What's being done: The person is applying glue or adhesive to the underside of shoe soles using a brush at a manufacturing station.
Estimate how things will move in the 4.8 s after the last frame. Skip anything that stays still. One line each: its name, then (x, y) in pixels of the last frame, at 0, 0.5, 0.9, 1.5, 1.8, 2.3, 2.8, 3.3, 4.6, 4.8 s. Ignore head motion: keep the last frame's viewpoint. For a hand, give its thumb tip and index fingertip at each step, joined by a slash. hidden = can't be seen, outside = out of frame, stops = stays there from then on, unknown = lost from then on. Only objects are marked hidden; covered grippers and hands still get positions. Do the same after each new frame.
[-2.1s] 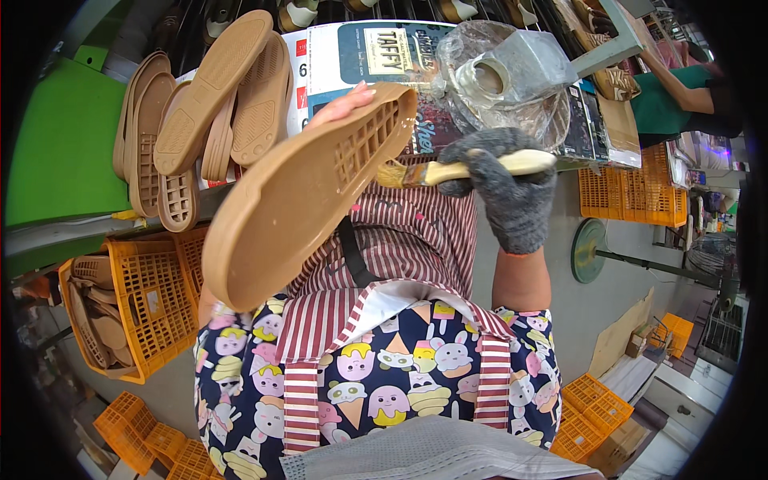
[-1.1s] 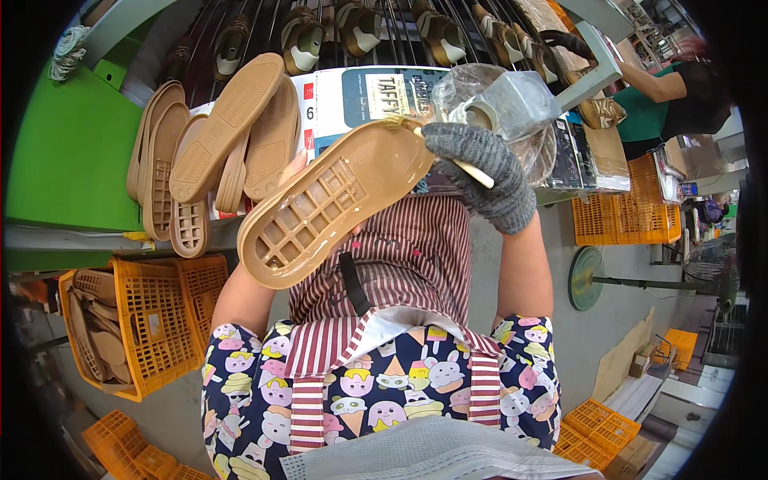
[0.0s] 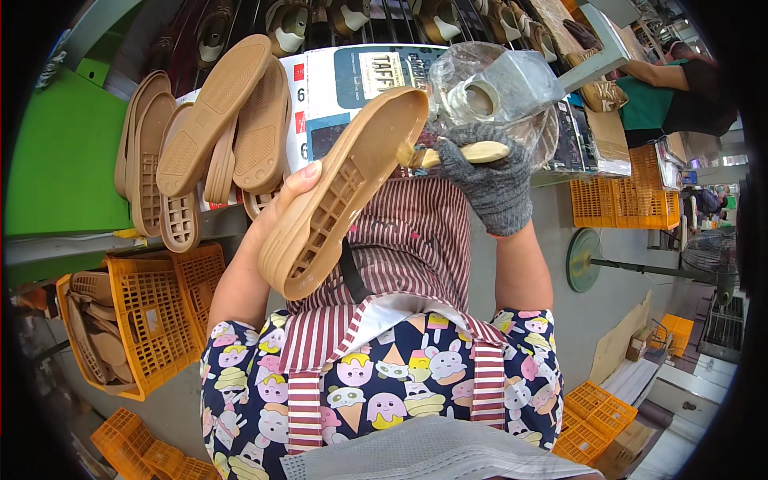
wooden-handled glue brush: (450, 155) (441, 135) (418, 168) (408, 163) (494, 131) (451, 143) (441, 177) (486, 168) (478, 173) (479, 172)
tan rubber sole with grid heel: (344, 190) (355, 175) (351, 163) (355, 167) (352, 150) (365, 151) (348, 146) (330, 122) hidden hidden
left hand: (308, 157)/(353, 162) (312, 160)/(358, 157) (311, 151)/(361, 153) (310, 153)/(360, 154) (320, 154)/(348, 144) (338, 171)/(351, 152) (311, 154)/(345, 145) (288, 138)/(334, 113) unknown
right hand: (438, 154)/(443, 135) (433, 127)/(437, 126) (409, 163)/(415, 162) (410, 165)/(411, 149) (511, 136)/(509, 126) (440, 146)/(448, 128) (433, 175)/(440, 162) (493, 166)/(491, 156) (478, 177)/(482, 164) (474, 175)/(478, 162)

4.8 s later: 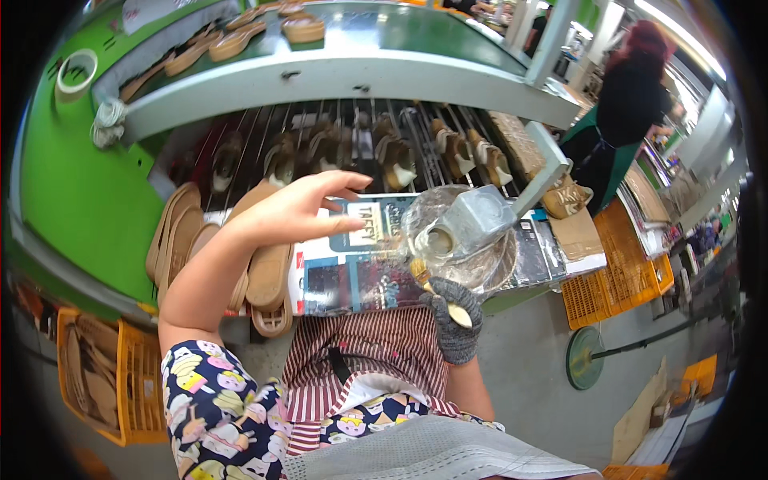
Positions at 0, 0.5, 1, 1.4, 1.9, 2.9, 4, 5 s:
wooden-handled glue brush: (439, 295) (427, 288) (472, 254) (462, 244) (468, 248) (384, 293) (322, 312) (466, 244)
tan rubber sole with grid heel: (253, 204) (240, 222) (226, 231) (309, 257) (315, 261) (326, 288) (329, 289) (349, 271)
left hand: (357, 213)/(364, 175) (251, 250)/(232, 218) (194, 216)/(246, 204) (284, 265)/(318, 225) (354, 284)/(336, 234) (381, 286)/(371, 245) (354, 289)/(368, 257) (318, 262)/(365, 264)
right hand: (435, 298)/(438, 288) (427, 290)/(426, 277) (472, 254)/(472, 248) (456, 243)/(461, 243) (472, 244)/(472, 244) (379, 299)/(386, 283) (321, 322)/(315, 300) (465, 240)/(468, 236)

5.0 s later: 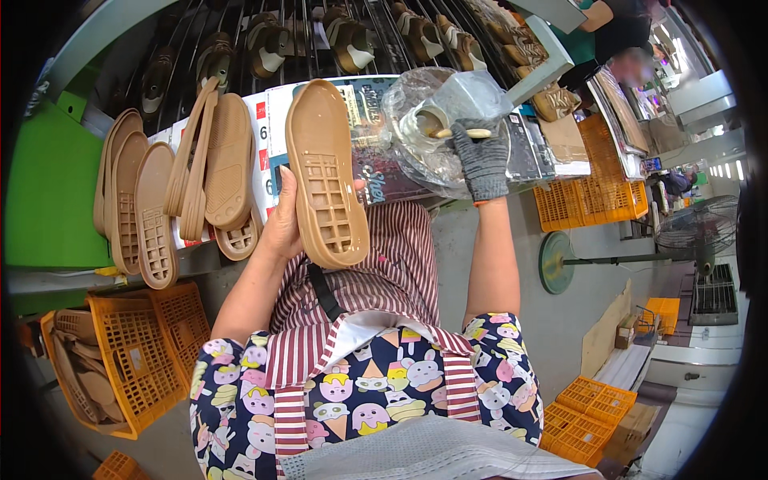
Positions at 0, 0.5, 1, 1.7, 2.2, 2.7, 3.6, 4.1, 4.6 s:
wooden-handled glue brush: (456, 133) (467, 145) (422, 130) (367, 213) (366, 222) (395, 176) (362, 213) (459, 143) (425, 149)
tan rubber sole with grid heel: (326, 172) (328, 170) (354, 185) (330, 157) (336, 182) (339, 200) (330, 172) (316, 170) (311, 183)
left hand: (282, 167)/(339, 161) (289, 162)/(338, 159) (312, 175)/(360, 175) (295, 149)/(339, 142) (297, 157)/(334, 159) (300, 176)/(348, 182) (287, 161)/(325, 158) (278, 168)/(316, 163) (269, 170)/(320, 164)
right hand: (455, 129)/(457, 125) (473, 142)/(471, 137) (423, 134)/(424, 123) (365, 220)/(362, 200) (375, 226)/(358, 212) (415, 173)/(402, 161) (375, 227)/(360, 212) (464, 149)/(467, 135) (427, 166)/(433, 139)

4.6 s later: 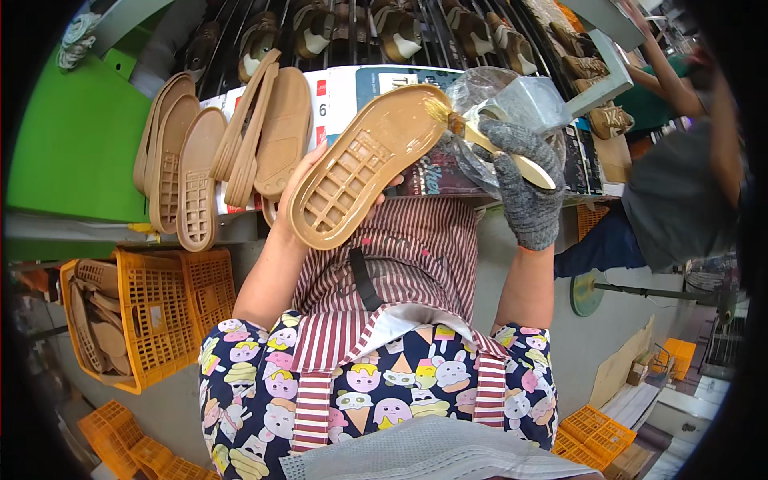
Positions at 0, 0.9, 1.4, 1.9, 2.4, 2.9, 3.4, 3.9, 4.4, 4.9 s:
wooden-handled glue brush: (490, 144) (434, 206) (462, 202) (452, 197) (456, 182) (467, 185) (457, 193) (511, 165) (456, 162) (457, 161)
tan rubber sole with grid heel: (368, 162) (346, 127) (337, 125) (309, 134) (294, 166) (308, 213) (328, 228) (360, 160) (345, 183) (347, 184)
left hand: (326, 143)/(380, 145) (326, 144)/(347, 118) (340, 164)/(342, 111) (366, 209)/(361, 123) (372, 218)/(369, 133) (363, 189)/(373, 145) (361, 196)/(377, 157) (323, 153)/(369, 139) (306, 138)/(374, 145) (307, 135)/(376, 146)
right hand: (489, 161)/(498, 135) (428, 221)/(430, 194) (461, 210)/(460, 192) (448, 204)/(449, 183) (451, 190)/(456, 173) (461, 179)/(465, 170) (452, 187)/(453, 178) (531, 169)/(535, 154) (453, 178)/(447, 154) (460, 171)/(455, 153)

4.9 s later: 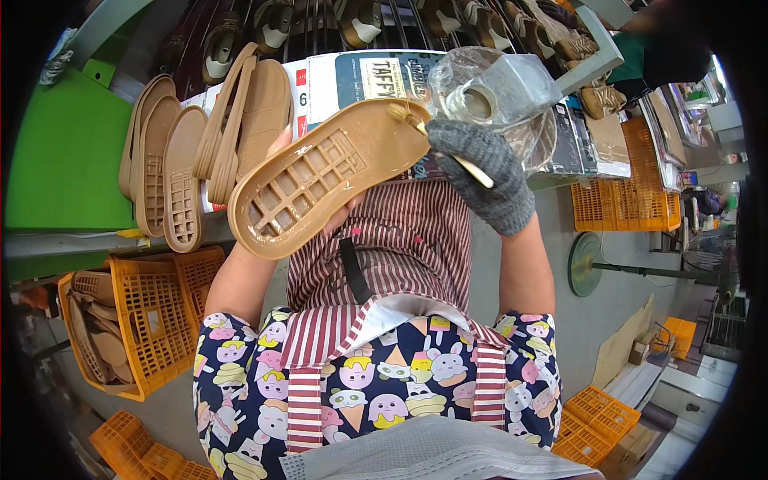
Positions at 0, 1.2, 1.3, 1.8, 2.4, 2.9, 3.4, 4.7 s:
wooden-handled glue brush: (442, 144) (477, 120) (466, 117) (419, 185) (448, 122) (405, 171) (472, 146) (450, 178)
tan rubber sole with grid heel: (328, 175) (354, 173) (357, 174) (351, 159) (355, 164) (353, 164) (342, 150) hidden
left hand: (284, 128)/(356, 134) (309, 153)/(369, 159) (312, 156)/(374, 159) (308, 154)/(358, 147) (320, 157)/(376, 150) (309, 155)/(357, 155) (291, 156)/(348, 152) (230, 122)/(217, 119)
right hand: (446, 155)/(439, 136) (479, 111)/(476, 100) (462, 112)/(461, 103) (423, 176)/(419, 165) (439, 121)/(432, 114) (409, 174)/(396, 158) (478, 153)/(470, 135) (454, 178)/(446, 168)

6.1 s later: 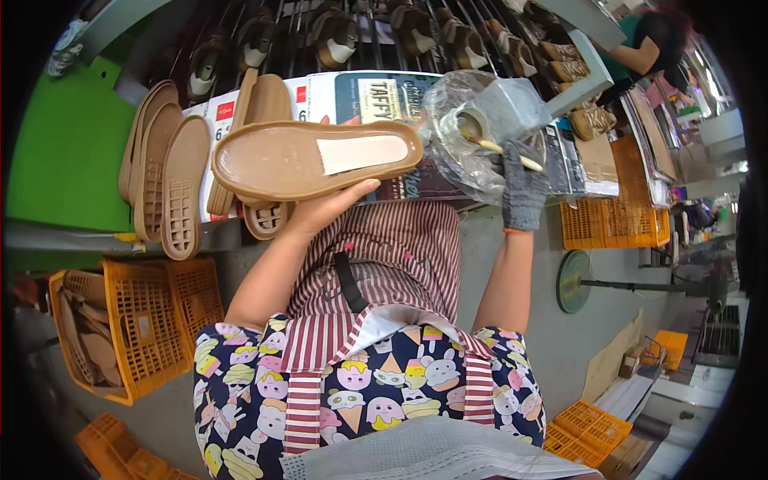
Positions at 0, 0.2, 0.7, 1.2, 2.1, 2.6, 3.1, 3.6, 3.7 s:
wooden-handled glue brush: (499, 149) (479, 162) (495, 154) (509, 154) (508, 157) (507, 158) stops
tan sole with white insert: (317, 160) (319, 171) (323, 149) (334, 166) (320, 135) (323, 135) outside hidden hidden
left hand: (375, 183)/(339, 119) (378, 184)/(345, 122) (359, 189)/(352, 149) (301, 155)/(351, 156) (259, 223)/(307, 178) (254, 231)/(301, 183) outside outside (433, 105)/(437, 75)
right hand: (502, 145)/(501, 142) (494, 170)/(494, 162) (509, 164)/(506, 154) (522, 160)/(517, 156) (519, 164)/(516, 160) (516, 167)/(512, 164) (510, 168)/(505, 164) (512, 170)/(505, 168) (513, 166)/(508, 163)

